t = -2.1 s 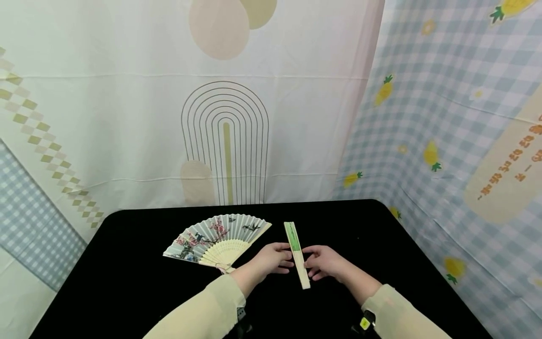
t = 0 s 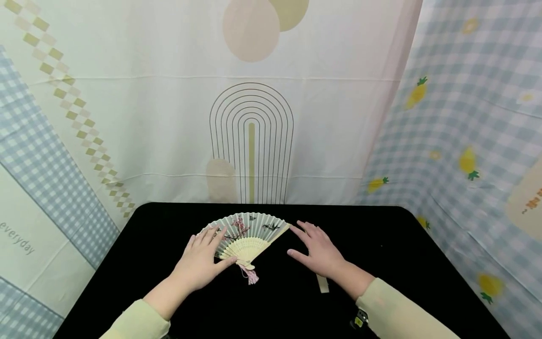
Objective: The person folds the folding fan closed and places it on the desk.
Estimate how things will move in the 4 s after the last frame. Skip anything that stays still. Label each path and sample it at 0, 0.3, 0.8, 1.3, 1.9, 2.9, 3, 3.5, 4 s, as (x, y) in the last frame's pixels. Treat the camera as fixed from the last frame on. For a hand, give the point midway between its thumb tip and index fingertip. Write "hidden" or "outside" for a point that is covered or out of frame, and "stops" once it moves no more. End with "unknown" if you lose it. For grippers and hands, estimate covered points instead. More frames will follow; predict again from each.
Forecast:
left hand: (233, 242) (220, 237) (207, 237) (201, 241) (203, 237) (205, 239) (205, 239) (205, 236) (202, 234)
right hand: (291, 237) (289, 237) (282, 230) stops

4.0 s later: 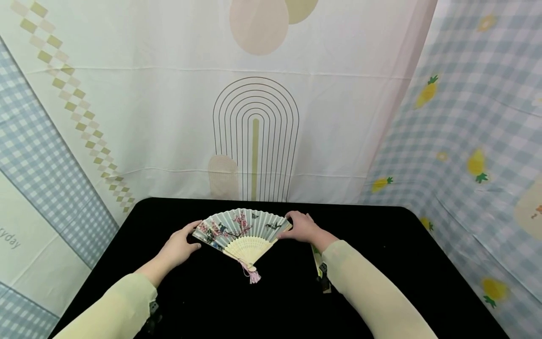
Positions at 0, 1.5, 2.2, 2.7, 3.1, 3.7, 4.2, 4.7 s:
floral folding fan with pink tassel: (245, 235) (245, 234) (242, 233) (242, 231) (244, 225) stops
left hand: (203, 231) (201, 227) (197, 226) (197, 223) (194, 220) stops
right hand: (283, 226) (284, 223) (284, 219) (288, 215) (291, 210) (294, 207) stops

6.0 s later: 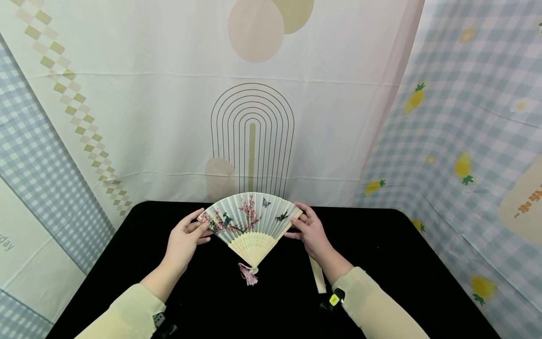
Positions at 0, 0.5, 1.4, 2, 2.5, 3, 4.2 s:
left hand: (208, 215) (214, 214) (220, 212) (220, 212) (221, 212) (223, 209) (224, 206)
right hand: (295, 210) (294, 210) (294, 212) (292, 212) (286, 217) (278, 225) (274, 232)

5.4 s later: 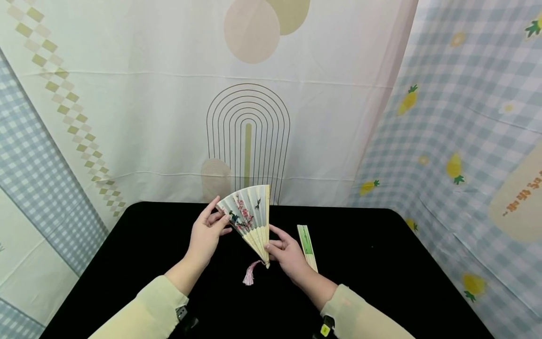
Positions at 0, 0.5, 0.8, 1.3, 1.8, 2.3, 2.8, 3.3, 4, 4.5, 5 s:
floral folding fan with pink tassel: (252, 224) (253, 225) (253, 226) (253, 228) (252, 229) (252, 231) (253, 233) (254, 234) (253, 237) (253, 240) (253, 249)
left hand: (227, 205) (230, 205) (232, 206) (236, 207) (237, 207) (241, 206) (242, 209) (247, 216) (250, 220) (250, 226) (251, 237)
right hand: (268, 234) (267, 236) (267, 237) (265, 238) (262, 240) (261, 242) (262, 242) (264, 240) (260, 241) (260, 243) (259, 249)

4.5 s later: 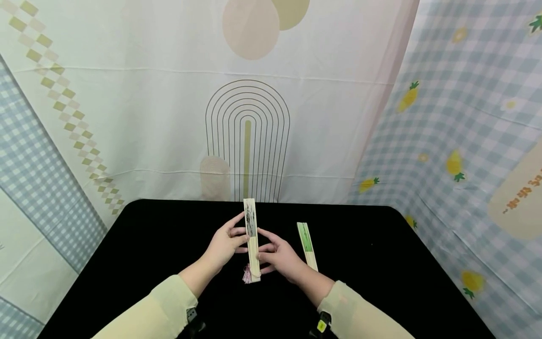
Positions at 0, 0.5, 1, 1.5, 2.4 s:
floral folding fan with pink tassel: (252, 238) (252, 247) (251, 252) stops
left hand: (250, 224) (250, 235) (248, 243) (248, 247) (249, 252)
right hand: (259, 241) (259, 247) (256, 253) stops

